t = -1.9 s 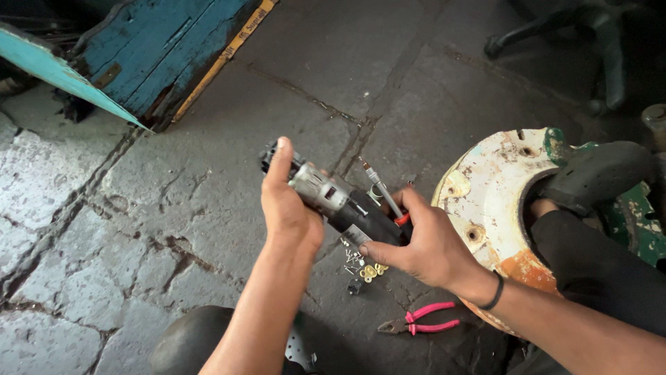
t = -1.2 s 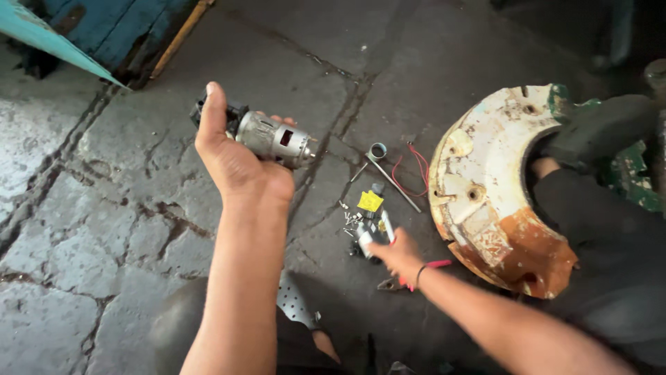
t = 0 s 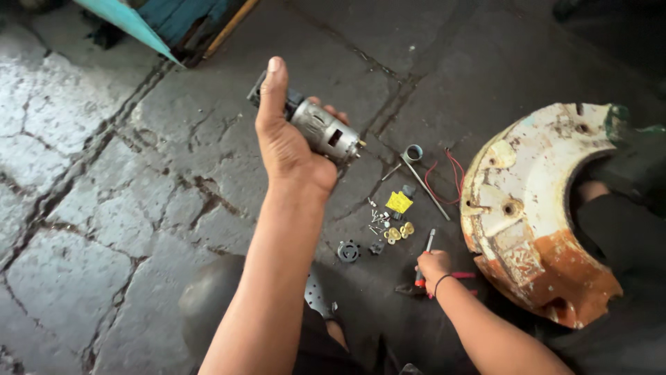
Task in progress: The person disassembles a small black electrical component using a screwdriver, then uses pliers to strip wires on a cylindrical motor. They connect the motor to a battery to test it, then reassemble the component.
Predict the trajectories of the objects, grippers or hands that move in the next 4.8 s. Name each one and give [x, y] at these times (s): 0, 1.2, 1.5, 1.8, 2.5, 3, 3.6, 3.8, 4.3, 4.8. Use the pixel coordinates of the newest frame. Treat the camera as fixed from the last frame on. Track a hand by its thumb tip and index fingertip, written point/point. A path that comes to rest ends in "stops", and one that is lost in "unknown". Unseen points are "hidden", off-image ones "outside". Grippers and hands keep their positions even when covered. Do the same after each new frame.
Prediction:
silver cylindrical motor: [325, 130] [412, 177] [407, 183] [404, 186] [398, 200] [422, 202] [433, 190] [438, 189] [464, 151] [484, 136]
red-handled screwdriver: [425, 260] [409, 248] stops
black plastic pump housing: [273, 97] [405, 103] [392, 119] [389, 120] [344, 93] [354, 85] [359, 59] [371, 49] [429, 98] [344, 190]
small white metal flange: hidden [391, 138] [387, 146] [386, 148] [344, 120] [345, 122] [346, 137] [352, 144] [375, 157] hidden
left hand: [274, 67]/[288, 86] [367, 102]/[395, 87] [365, 119]/[398, 84] [361, 122]/[397, 91] [305, 93]/[347, 68] [308, 94]/[363, 69] [298, 101]/[368, 81] [301, 106]/[374, 92] [349, 108]/[395, 129] [319, 187]/[323, 208]
right hand: [420, 257]/[419, 260] [392, 202]/[407, 149] [382, 207]/[407, 153] [383, 209]/[407, 143] [382, 226]/[402, 181] [394, 225]/[413, 181] [400, 213]/[402, 196] [406, 209]/[396, 184] [422, 172]/[424, 123] [442, 151]/[443, 120]

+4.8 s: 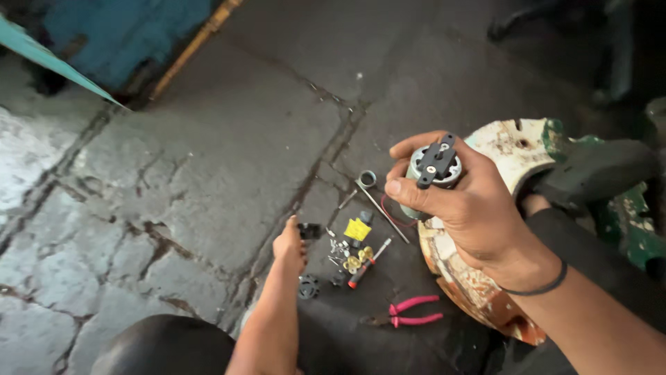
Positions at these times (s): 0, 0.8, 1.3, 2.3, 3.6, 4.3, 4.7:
silver cylindrical motor: [434, 170] [423, 181] [401, 175] [382, 215] [349, 183] [353, 169] [340, 166]
black plastic pump housing: [308, 230] [311, 246] stops
left hand: [294, 216]/[300, 237] [296, 249]/[293, 252] [351, 185]/[352, 164] [407, 262]/[406, 239] [303, 141]/[365, 167] [323, 152]/[380, 166] [321, 159]/[357, 155]
right hand: [397, 188]/[396, 155] [389, 203]/[387, 173] [386, 187]/[383, 153] [416, 217]/[398, 170] [383, 216]/[406, 199] [413, 188]/[416, 177] [394, 192]/[389, 189]

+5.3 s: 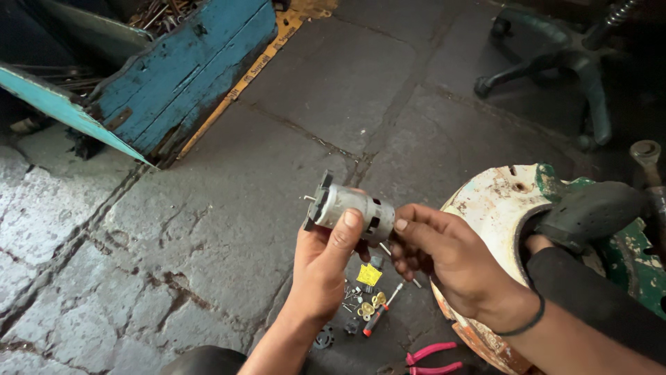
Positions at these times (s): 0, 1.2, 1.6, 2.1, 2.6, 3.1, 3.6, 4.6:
silver cylindrical motor: [352, 211] [377, 239] [378, 242] [350, 229] [327, 212] [324, 215] [327, 220] [333, 224]
pink-handled pliers: [420, 363] [420, 363] [420, 363] [415, 360] [400, 344] [421, 273] [426, 251] [425, 251]
left hand: [350, 215]/[364, 200] [407, 259]/[372, 227] [375, 234]/[370, 237] [364, 230]/[350, 212] [310, 182]/[312, 206] [309, 184]/[313, 210] [320, 192]/[321, 211] [330, 199]/[326, 215]
right hand: [401, 222]/[395, 235] [413, 206]/[420, 234] [405, 212]/[420, 228] [423, 368]/[415, 336] [399, 351]/[407, 348] [442, 319]/[412, 281] [458, 281]/[429, 225] [458, 273]/[436, 224]

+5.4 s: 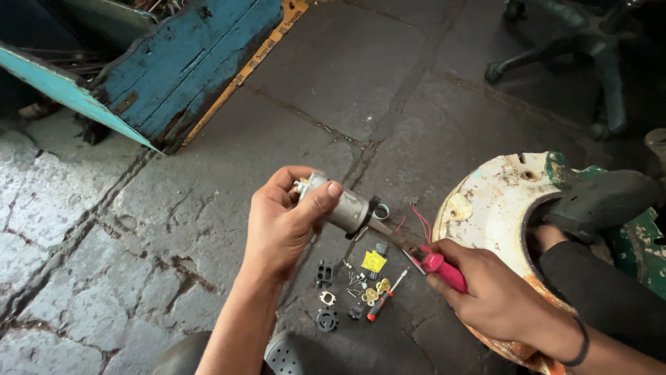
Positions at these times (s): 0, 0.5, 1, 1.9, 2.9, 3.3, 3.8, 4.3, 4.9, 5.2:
silver cylindrical motor: [338, 205] [339, 202] [342, 193] [344, 182] [343, 190] [342, 191] [336, 191] [327, 194] [313, 194] [315, 196]
pink-handled pliers: [423, 257] [421, 257] [421, 257] [421, 249] [419, 254] [422, 255] [418, 258] [411, 259] [391, 262] [387, 269]
left hand: [334, 186]/[324, 177] [333, 183]/[308, 155] [337, 185]/[307, 152] [334, 187]/[308, 153] [333, 186]/[313, 156] [336, 191]/[323, 152] [335, 177]/[333, 174] [323, 168]/[320, 172] [313, 171]/[307, 179] [317, 171]/[311, 179]
right hand: [425, 280]/[427, 260] [421, 284]/[427, 272] [426, 282]/[427, 267] [423, 272]/[426, 261] [424, 275]/[426, 260] [422, 279]/[426, 265] [420, 281]/[421, 259] [419, 295]/[421, 274] [415, 294]/[411, 277] [412, 300]/[405, 283]

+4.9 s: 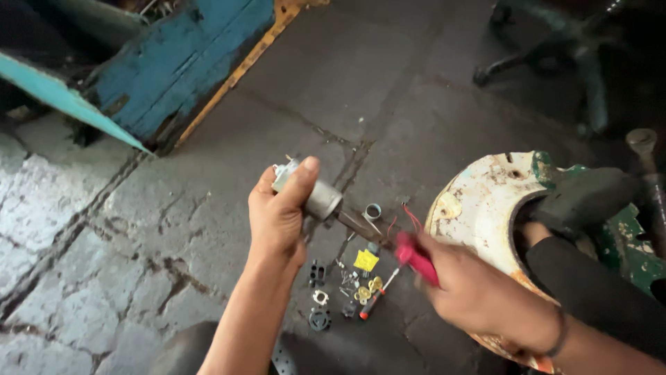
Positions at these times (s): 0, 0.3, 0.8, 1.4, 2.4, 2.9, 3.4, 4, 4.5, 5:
silver cylindrical motor: [311, 191] [313, 193] [325, 188] [363, 196] [353, 199] [302, 173] [280, 184] [292, 216] [302, 221] [307, 225]
pink-handled pliers: [395, 246] [393, 252] [419, 249] [462, 185] [446, 196] [413, 221] [410, 308] [406, 327] stops
red wires with black switch: [409, 218] [409, 218] [409, 218] [409, 218] [409, 218] [409, 218] [409, 218] [409, 218] [377, 203] [376, 213]
left hand: [312, 167]/[306, 175] [315, 167]/[309, 175] [319, 168]/[321, 160] [335, 174]/[360, 189] [335, 184]/[353, 187] [302, 166]/[297, 171] [257, 160]/[268, 165] [278, 178]/[290, 189] [253, 176]/[307, 196] [273, 177]/[315, 202]
right hand: [414, 288]/[409, 272] [410, 294]/[404, 277] [430, 292]/[422, 280] [467, 224]/[455, 190] [447, 226]/[439, 194] [405, 258]/[399, 239] [415, 336]/[422, 314] [422, 245]/[426, 248] [423, 250]/[422, 246] [426, 254]/[428, 252]

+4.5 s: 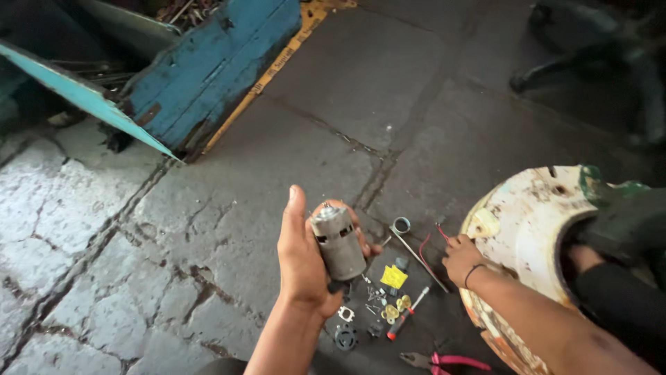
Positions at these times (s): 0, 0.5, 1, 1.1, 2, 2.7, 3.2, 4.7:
silver cylindrical motor: [338, 244] [344, 250] [349, 249] [349, 248] [384, 254] [405, 269] [404, 272] [340, 322]
red wires with black switch: [435, 245] [433, 252] [436, 256] [432, 254] [540, 329] [533, 316] [514, 311] outside
left hand: [290, 191]/[345, 217] [311, 195]/[353, 225] [320, 194]/[359, 222] [322, 193]/[360, 219] [377, 195]/[406, 231] [398, 221]/[434, 241] [402, 227]/[430, 240] [333, 267]/[348, 282]
right hand: [452, 269]/[451, 264] [454, 273]/[456, 272] [462, 251]/[464, 251] [464, 245]/[465, 245] [475, 237]/[456, 232] [466, 240]/[451, 244] [458, 244]/[443, 247] outside

